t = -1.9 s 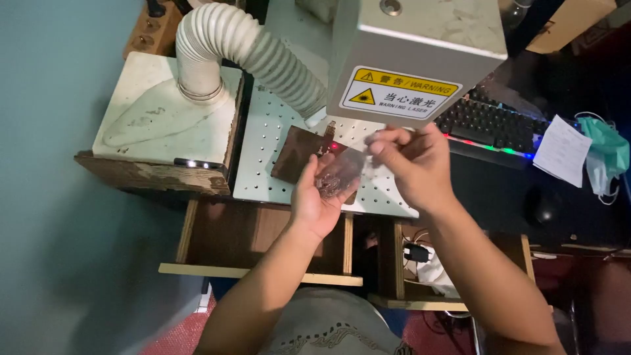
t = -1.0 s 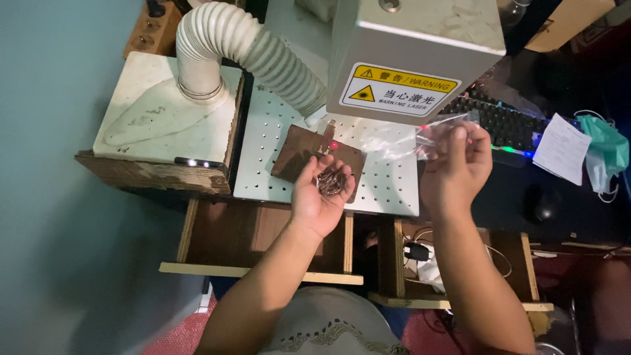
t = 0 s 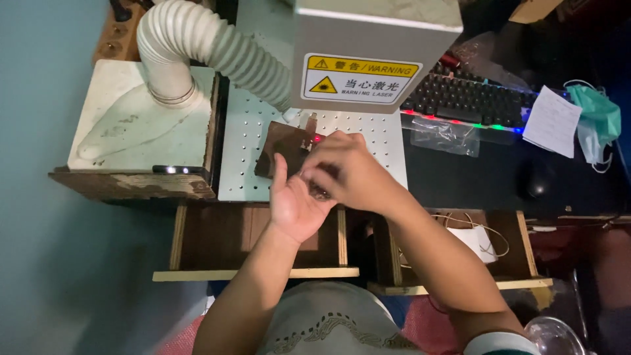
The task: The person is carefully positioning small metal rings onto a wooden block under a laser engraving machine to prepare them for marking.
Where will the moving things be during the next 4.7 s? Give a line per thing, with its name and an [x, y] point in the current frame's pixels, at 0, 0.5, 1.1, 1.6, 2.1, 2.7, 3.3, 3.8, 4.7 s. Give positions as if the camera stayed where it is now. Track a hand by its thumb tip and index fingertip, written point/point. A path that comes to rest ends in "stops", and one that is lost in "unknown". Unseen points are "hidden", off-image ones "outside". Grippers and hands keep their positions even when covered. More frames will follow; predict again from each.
clear plastic bag: [445, 136] [431, 135] [431, 140] [433, 145] [445, 148] [496, 123] [477, 131] [461, 137] [461, 137]
bunch of small metal rings: [319, 189] [288, 191] [287, 199] [284, 202] [282, 201] [281, 196] [281, 185] hidden hidden
wooden block with clamp: [289, 149] [289, 149] [289, 149] [289, 149] [289, 149] [289, 149] [289, 149] [311, 140] [311, 142]
left hand: [274, 150]/[319, 158] [276, 166]/[290, 174] [273, 165]/[288, 184] [271, 171]/[286, 189] [267, 171]/[284, 188] [268, 164]/[282, 182] [265, 154]/[282, 172] [347, 190]/[328, 184] [342, 197]/[337, 189]
right hand: [309, 175]/[305, 176] [446, 131]/[446, 127] [419, 120]/[412, 119] [410, 129]/[404, 129] [436, 137]/[427, 140] [517, 105]/[509, 105] [410, 138]/[419, 116] [342, 167]/[341, 131] [339, 168]/[342, 134]

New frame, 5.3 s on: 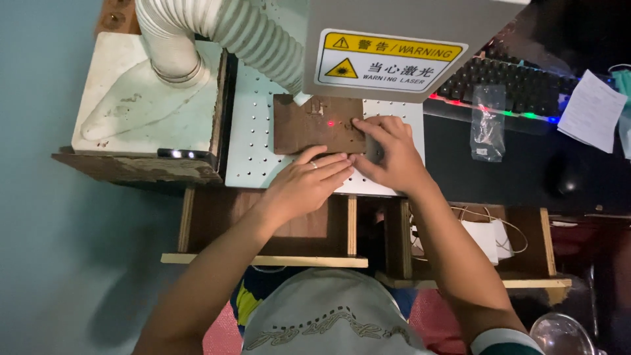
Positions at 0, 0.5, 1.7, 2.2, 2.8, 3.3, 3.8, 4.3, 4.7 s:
single metal ring: hidden hidden hidden hidden hidden [344, 164] [333, 173] [325, 145] [327, 117]
left hand: [344, 183]/[352, 172] [334, 188]/[321, 166] [301, 157]/[309, 148] [321, 176]/[316, 163] [309, 175]/[309, 173] [309, 168]/[308, 164] [334, 182]/[333, 162] [320, 145]/[322, 146] [310, 127]/[310, 121]
right hand: [352, 159]/[354, 123] [339, 187]/[345, 178] [344, 175]/[343, 166] [341, 184]/[340, 177] [329, 186]/[327, 185] [351, 162]/[349, 159] [336, 168]/[334, 162] [328, 149]/[327, 147] [335, 122]/[335, 118]

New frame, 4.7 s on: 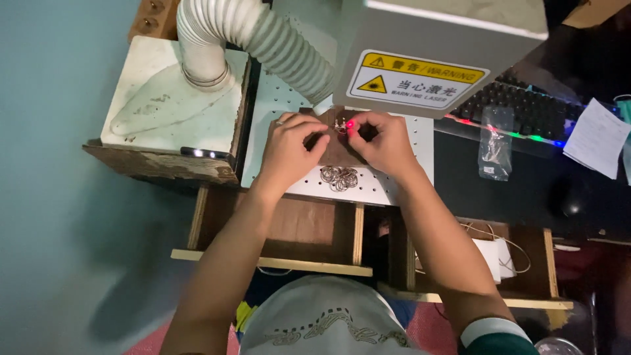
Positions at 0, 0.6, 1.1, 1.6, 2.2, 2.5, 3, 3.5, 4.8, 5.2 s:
left hand: [325, 135]/[326, 129] [333, 132]/[333, 124] [333, 128]/[334, 125] [333, 127]/[334, 125] [315, 159]/[301, 121] [318, 162]/[306, 118] [318, 163]/[305, 121] stops
right hand: [349, 131]/[349, 128] [351, 132]/[353, 128] [349, 130]/[349, 126] [352, 133]/[353, 127] [382, 160]/[391, 133] [370, 171]/[384, 137] [368, 175]/[385, 140] [370, 174]/[386, 139] stops

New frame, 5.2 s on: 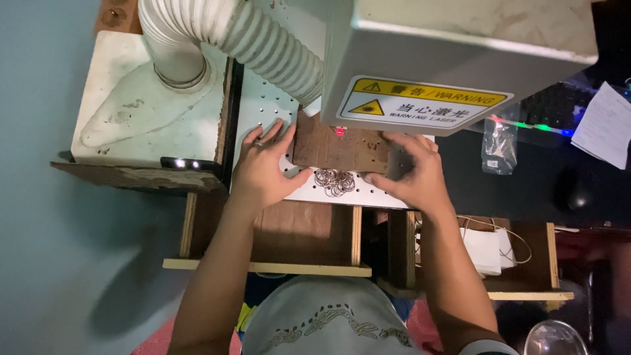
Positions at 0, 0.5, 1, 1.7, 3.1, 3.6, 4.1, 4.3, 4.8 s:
single metal ring: [340, 130] [340, 130] [340, 130] hidden [361, 137] [341, 132] stops
left hand: [310, 171]/[293, 124] [308, 171]/[291, 123] [306, 173]/[301, 126] [308, 168]/[305, 135] [306, 156]/[300, 133] [329, 151]/[328, 133] [331, 140]/[329, 127] [331, 135]/[330, 126] [332, 134]/[329, 131]
right hand: [370, 179]/[387, 138] [381, 165]/[397, 136] [362, 127]/[362, 110] [367, 154]/[366, 152] [363, 139]/[365, 140] [347, 135]/[345, 133] [353, 139]/[352, 136] [348, 135]/[350, 134] [349, 133]/[354, 132]

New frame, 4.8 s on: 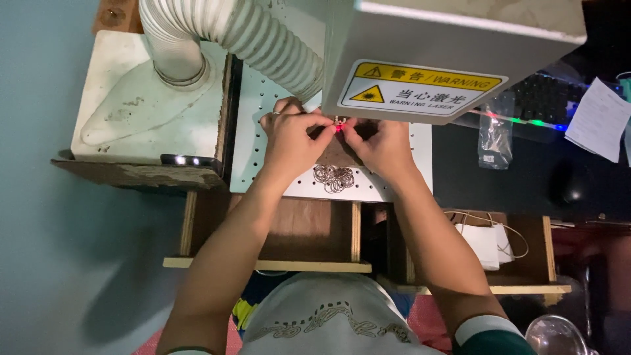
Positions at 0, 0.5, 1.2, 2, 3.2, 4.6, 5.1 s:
left hand: [331, 129]/[329, 126] [332, 129]/[332, 126] [332, 129]/[329, 127] [329, 127]/[328, 126] [330, 126]/[328, 125] [313, 166]/[295, 122] [312, 167]/[295, 124]
right hand: [348, 129]/[353, 127] [346, 129]/[349, 124] [347, 126]/[350, 120] [346, 108]/[348, 109] [348, 135]/[346, 130] [366, 172]/[378, 130] [366, 171]/[380, 132]

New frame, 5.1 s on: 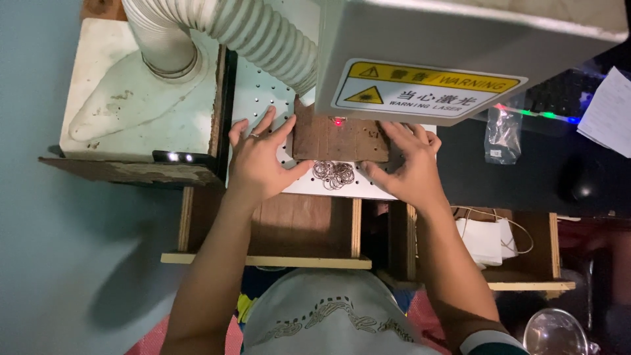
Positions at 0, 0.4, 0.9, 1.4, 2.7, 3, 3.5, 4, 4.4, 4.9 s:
single metal ring: [338, 121] [338, 121] [338, 121] [338, 121] [339, 118] [354, 170] [378, 230] hidden hidden hidden
left hand: [311, 163]/[293, 118] [311, 165]/[293, 119] [311, 166]/[293, 119] [311, 167]/[292, 118] [298, 156]/[292, 148] [345, 179]/[344, 163] [369, 229]/[368, 224] [339, 196]/[345, 190] [322, 179]/[322, 175] [331, 188]/[330, 187]
right hand: [367, 169]/[383, 127] [366, 168]/[382, 126] [368, 168]/[382, 126] [368, 168]/[381, 125] [350, 122]/[345, 117] [358, 169]/[358, 167] [386, 230]/[444, 218] [401, 147]/[405, 151] [383, 105]/[384, 87] [391, 110]/[384, 103]

